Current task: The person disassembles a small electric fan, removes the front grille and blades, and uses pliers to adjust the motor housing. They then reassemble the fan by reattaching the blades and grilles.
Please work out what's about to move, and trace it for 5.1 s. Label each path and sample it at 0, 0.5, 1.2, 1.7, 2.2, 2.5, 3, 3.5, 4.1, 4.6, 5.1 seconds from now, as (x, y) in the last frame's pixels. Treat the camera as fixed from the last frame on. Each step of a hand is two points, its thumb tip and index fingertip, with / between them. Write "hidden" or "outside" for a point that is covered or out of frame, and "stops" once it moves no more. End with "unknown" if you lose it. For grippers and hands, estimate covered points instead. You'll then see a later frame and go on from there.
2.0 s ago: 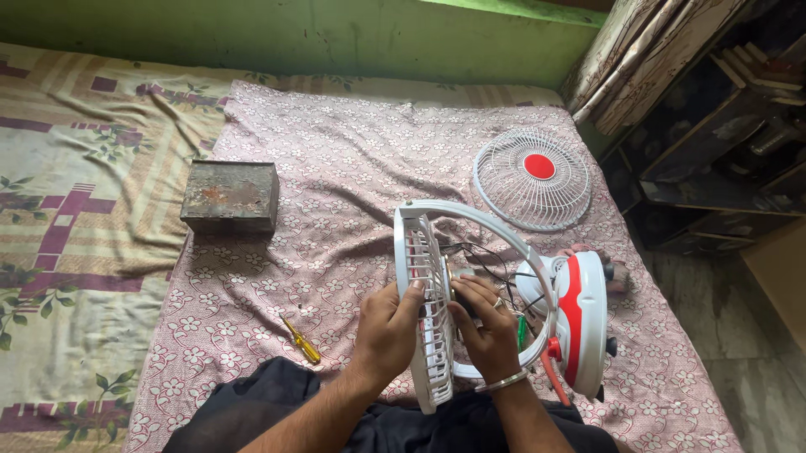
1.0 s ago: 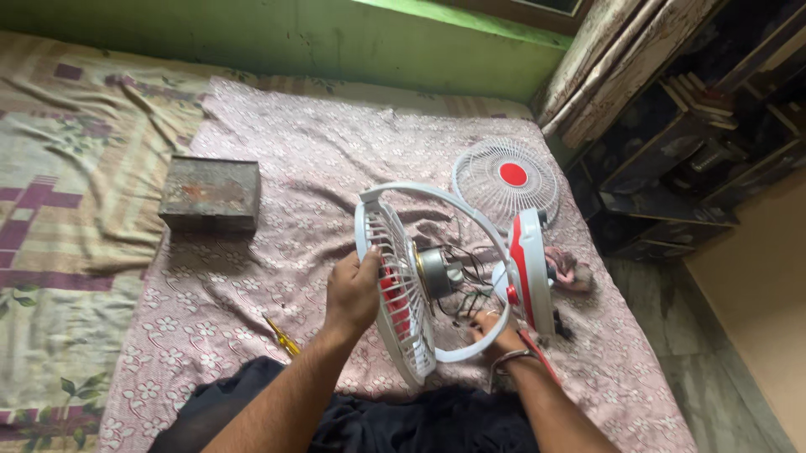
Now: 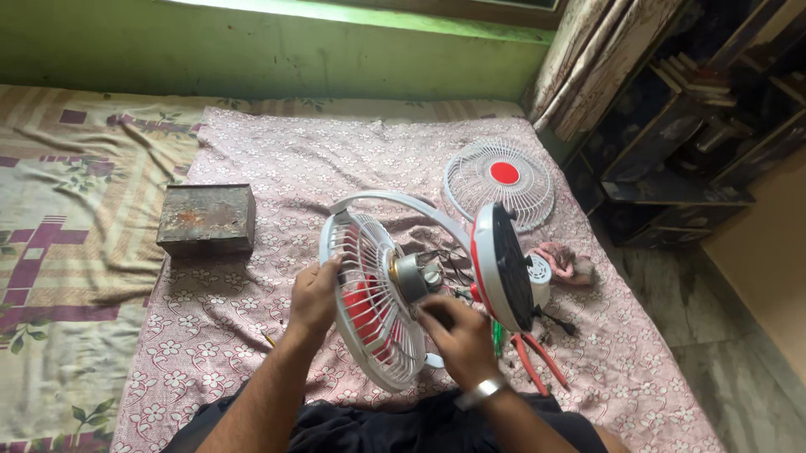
left hand: (334, 257)/(350, 275) (335, 260)/(346, 280) (340, 266)/(352, 284) (352, 265)/(368, 288) stops
right hand: (421, 315)/(422, 304) (402, 277)/(403, 266) (405, 284)/(404, 272) (401, 285)/(405, 276) (402, 282)/(405, 271) (401, 284)/(403, 277) (409, 278)/(404, 272) (406, 280)/(405, 274) stops

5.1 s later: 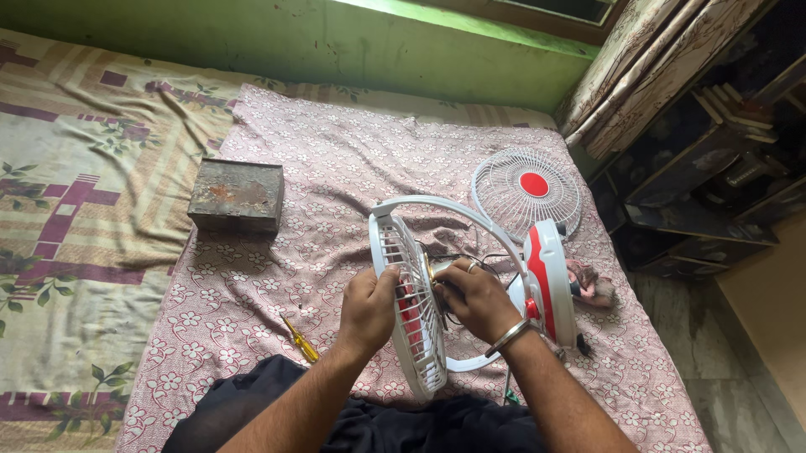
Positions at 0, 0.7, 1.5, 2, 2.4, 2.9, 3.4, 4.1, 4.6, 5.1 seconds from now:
right hand: (438, 288)/(437, 280) (443, 248)/(443, 242) (442, 256)/(445, 259) (457, 249)/(450, 255) (445, 252)/(446, 263) (454, 251)/(446, 267) (439, 253)/(449, 267) (438, 288)/(434, 278) (434, 292)/(435, 290) (437, 286)/(440, 289)

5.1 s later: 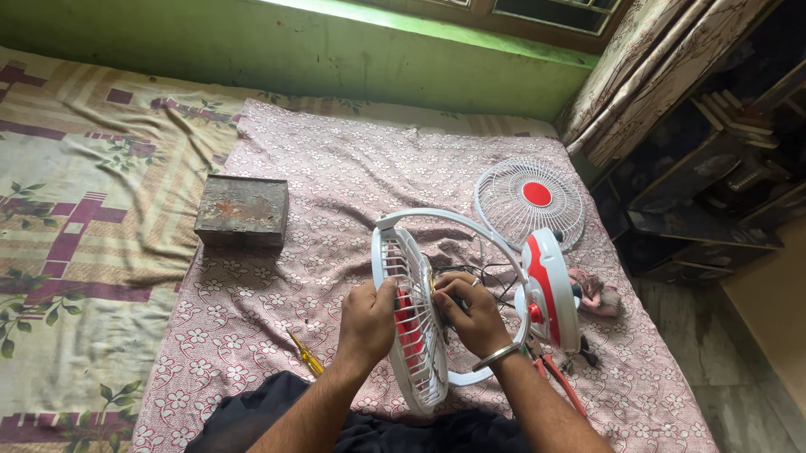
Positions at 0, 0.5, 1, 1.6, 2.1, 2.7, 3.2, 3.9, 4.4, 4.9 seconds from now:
left hand: (389, 277)/(397, 304) (377, 270)/(385, 289) (401, 303)/(400, 295) (400, 308)/(395, 302) (408, 308)/(407, 301) (401, 305)/(398, 295) stops
right hand: (437, 297)/(441, 300) (431, 307)/(429, 291) (430, 305)/(432, 300) (430, 311)/(432, 304) (433, 314)/(433, 307) (438, 305)/(434, 300) (434, 305)/(435, 299) (424, 307)/(429, 304) stops

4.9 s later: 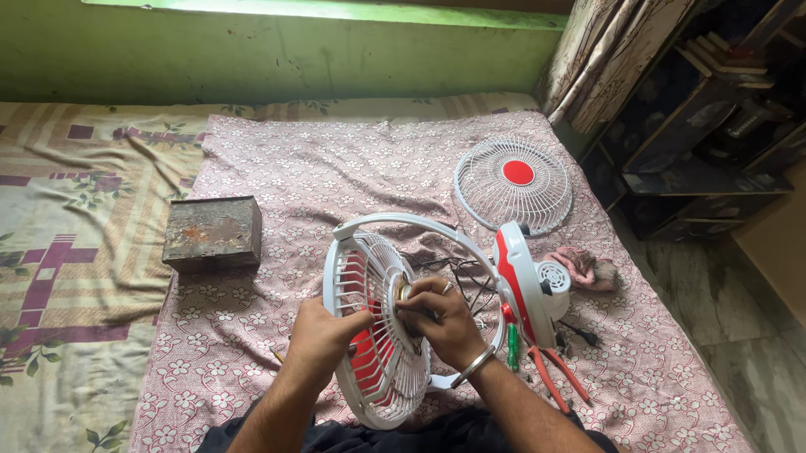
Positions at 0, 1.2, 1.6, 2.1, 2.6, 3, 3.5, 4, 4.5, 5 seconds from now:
white and red electric fan: (422, 308) (427, 309) (429, 306) (431, 309) (430, 308) (432, 308) (430, 306) (432, 306) (439, 303) (440, 299)
left hand: (370, 316)/(371, 304) (374, 318)/(374, 310) (379, 315)/(378, 310) (382, 318)/(381, 312) (383, 315)/(382, 311) (383, 315)/(382, 309) (381, 314)/(383, 308) (382, 314)/(381, 305) (342, 282)/(364, 280) (382, 308)/(387, 300)
right hand: (401, 316)/(399, 307) (413, 316)/(405, 303) (416, 317)/(410, 301) (417, 318)/(411, 301) (419, 316)/(411, 304) (418, 320)/(413, 304) (413, 315)/(409, 302) (416, 316)/(411, 301) (416, 308)/(414, 296) (423, 307)/(420, 295)

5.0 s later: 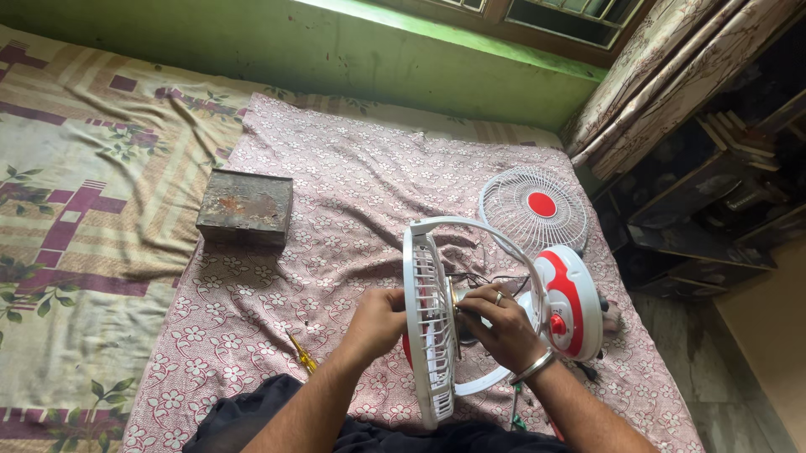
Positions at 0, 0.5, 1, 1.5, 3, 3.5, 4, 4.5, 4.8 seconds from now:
white and red electric fan: (479, 312) (484, 314) (491, 311) (501, 313) (489, 314) (471, 299) (466, 309) stops
red-handled pliers: (556, 414) (556, 414) (556, 414) (556, 414) (556, 414) (549, 384) (567, 386) (552, 397) (495, 358)
left hand: (423, 311)/(425, 305) (442, 319)/(442, 318) (452, 337)/(450, 333) (463, 319)/(456, 319) (401, 302)/(417, 308) (407, 281)/(406, 302) (392, 281)/(390, 282) stops
right hand: (461, 317)/(461, 305) (467, 320)/(465, 304) (476, 313)/(472, 303) (485, 315)/(482, 303) (465, 312)/(464, 306) (542, 401)/(556, 403) (565, 393)/(568, 403) (580, 419)/(545, 399) (509, 351)/(488, 351)

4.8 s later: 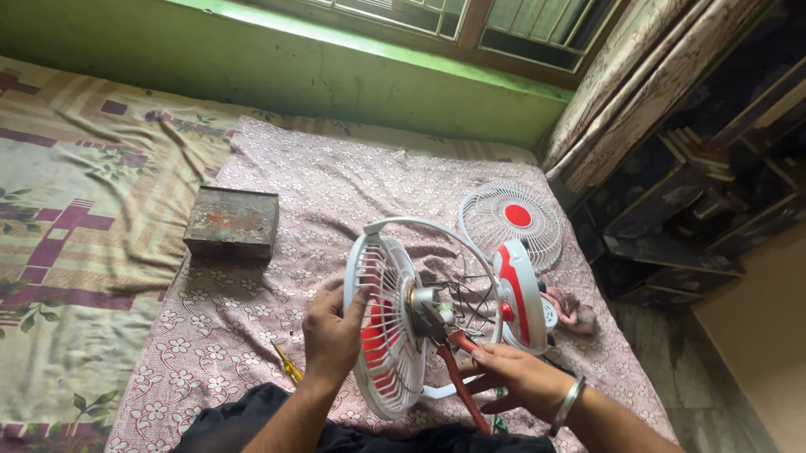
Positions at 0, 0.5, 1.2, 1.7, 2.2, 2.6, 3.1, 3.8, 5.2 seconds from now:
white and red electric fan: (432, 311) (432, 313) (439, 312) (439, 313) (436, 310) (433, 308) (434, 310) (437, 312) (422, 324)
red-handled pliers: (456, 351) (467, 338) (477, 336) (474, 326) (472, 314) (475, 333) (473, 329) (474, 322) (448, 316)
left hand: (365, 286)/(367, 286) (368, 292)/(370, 290) (450, 339)/(455, 301) (427, 304)/(409, 247) (400, 289)/(391, 257) (399, 289)/(397, 263) (400, 290)/(400, 267) (419, 314)/(415, 276) (372, 318)/(333, 277)
right hand: (477, 350)/(460, 352) (474, 330)/(472, 345) (474, 315)/(473, 330) (480, 314)/(478, 337) (483, 340)/(486, 333) (491, 367)/(489, 349) (495, 364)/(486, 342) (496, 353)/(487, 328) (437, 321)/(494, 329)

